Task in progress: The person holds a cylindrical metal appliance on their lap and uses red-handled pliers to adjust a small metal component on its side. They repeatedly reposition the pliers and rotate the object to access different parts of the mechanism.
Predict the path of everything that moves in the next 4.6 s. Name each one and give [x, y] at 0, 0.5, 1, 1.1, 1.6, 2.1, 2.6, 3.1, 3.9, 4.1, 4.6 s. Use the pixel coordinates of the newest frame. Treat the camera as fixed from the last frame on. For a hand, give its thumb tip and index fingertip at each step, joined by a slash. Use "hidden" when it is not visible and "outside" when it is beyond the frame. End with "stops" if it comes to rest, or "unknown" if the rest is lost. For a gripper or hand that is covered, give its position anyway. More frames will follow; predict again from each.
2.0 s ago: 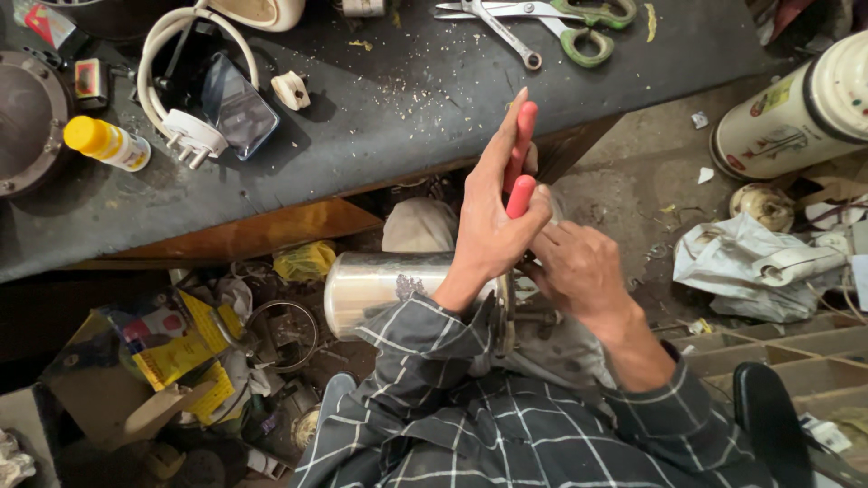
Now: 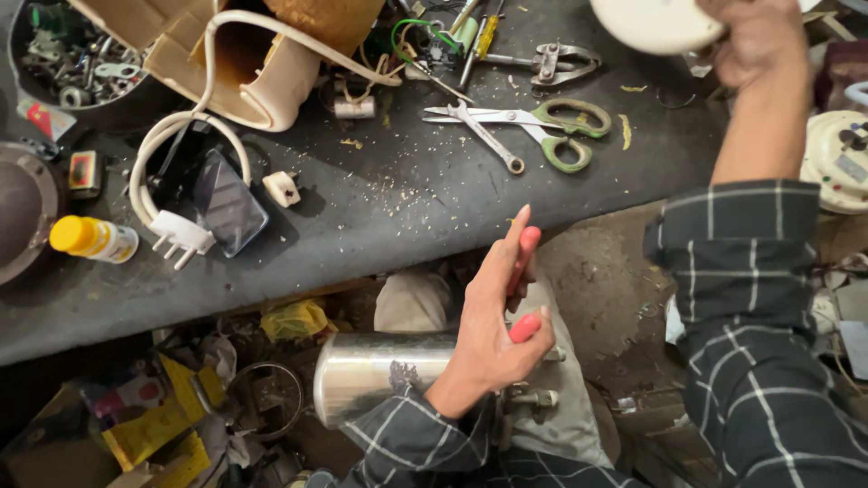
red-handled pliers: [521, 296] [518, 289] [518, 290] [516, 289] [524, 296] [521, 294] [555, 303] [498, 253] [407, 289] [377, 303] [398, 323]
steel cylindrical tank: [407, 380] [407, 380] [407, 380] [407, 380] [407, 380] [407, 380] [407, 380] [399, 382] [392, 393] [393, 395] [378, 405]
white plastic cover: hidden [548, 49] [533, 67] stops
tangled wire bundle with thermostat: [420, 43] [420, 43] [390, 55] [393, 60] [374, 163] [317, 135] stops
left hand: [538, 315]/[523, 214] [534, 309]/[519, 207] [533, 314]/[517, 206] [532, 317]/[516, 207] [542, 319]/[524, 208] [542, 319]/[525, 212] [586, 315]/[520, 217] [517, 263]/[479, 196] [416, 277]/[396, 211] [390, 290]/[373, 208] [409, 314]/[365, 239]

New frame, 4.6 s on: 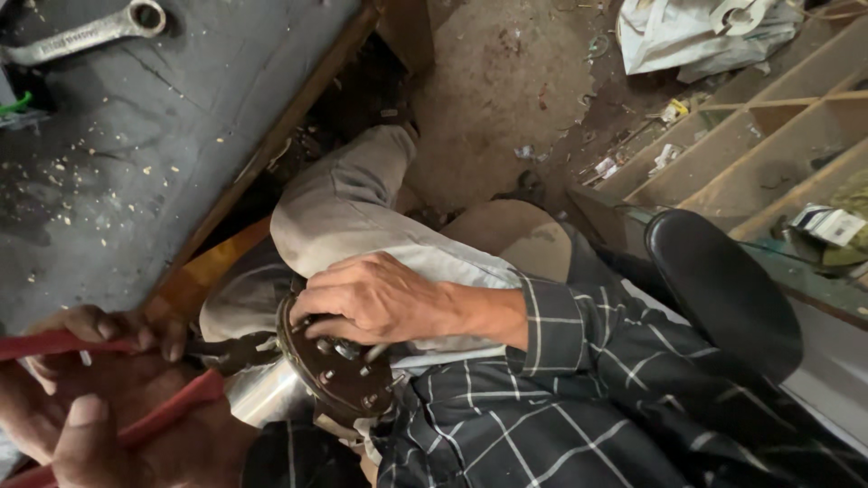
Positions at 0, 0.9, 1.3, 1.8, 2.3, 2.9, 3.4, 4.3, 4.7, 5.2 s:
red-handled pliers: [129, 380] [136, 348] [122, 337] [115, 332] [118, 303] [100, 308] [87, 310] [81, 302] [107, 268] [133, 243]
steel cylindrical tank: [271, 389] [270, 369] [256, 377] [256, 367] [265, 356] [265, 360] [268, 350] [268, 350] [268, 350] [281, 338]
left hand: [97, 389]/outside [113, 342]/outside [132, 340]/outside [128, 338]/outside [164, 306]/outside [156, 312]/outside [140, 321]/outside [130, 314]/outside [167, 278]/outside [168, 240]/[9, 150]
right hand: [310, 341]/[301, 319] [320, 322]/[305, 302] [325, 308]/[312, 290] [331, 296]/[319, 279] [340, 282]/[328, 265] [341, 277]/[322, 267] outside unknown

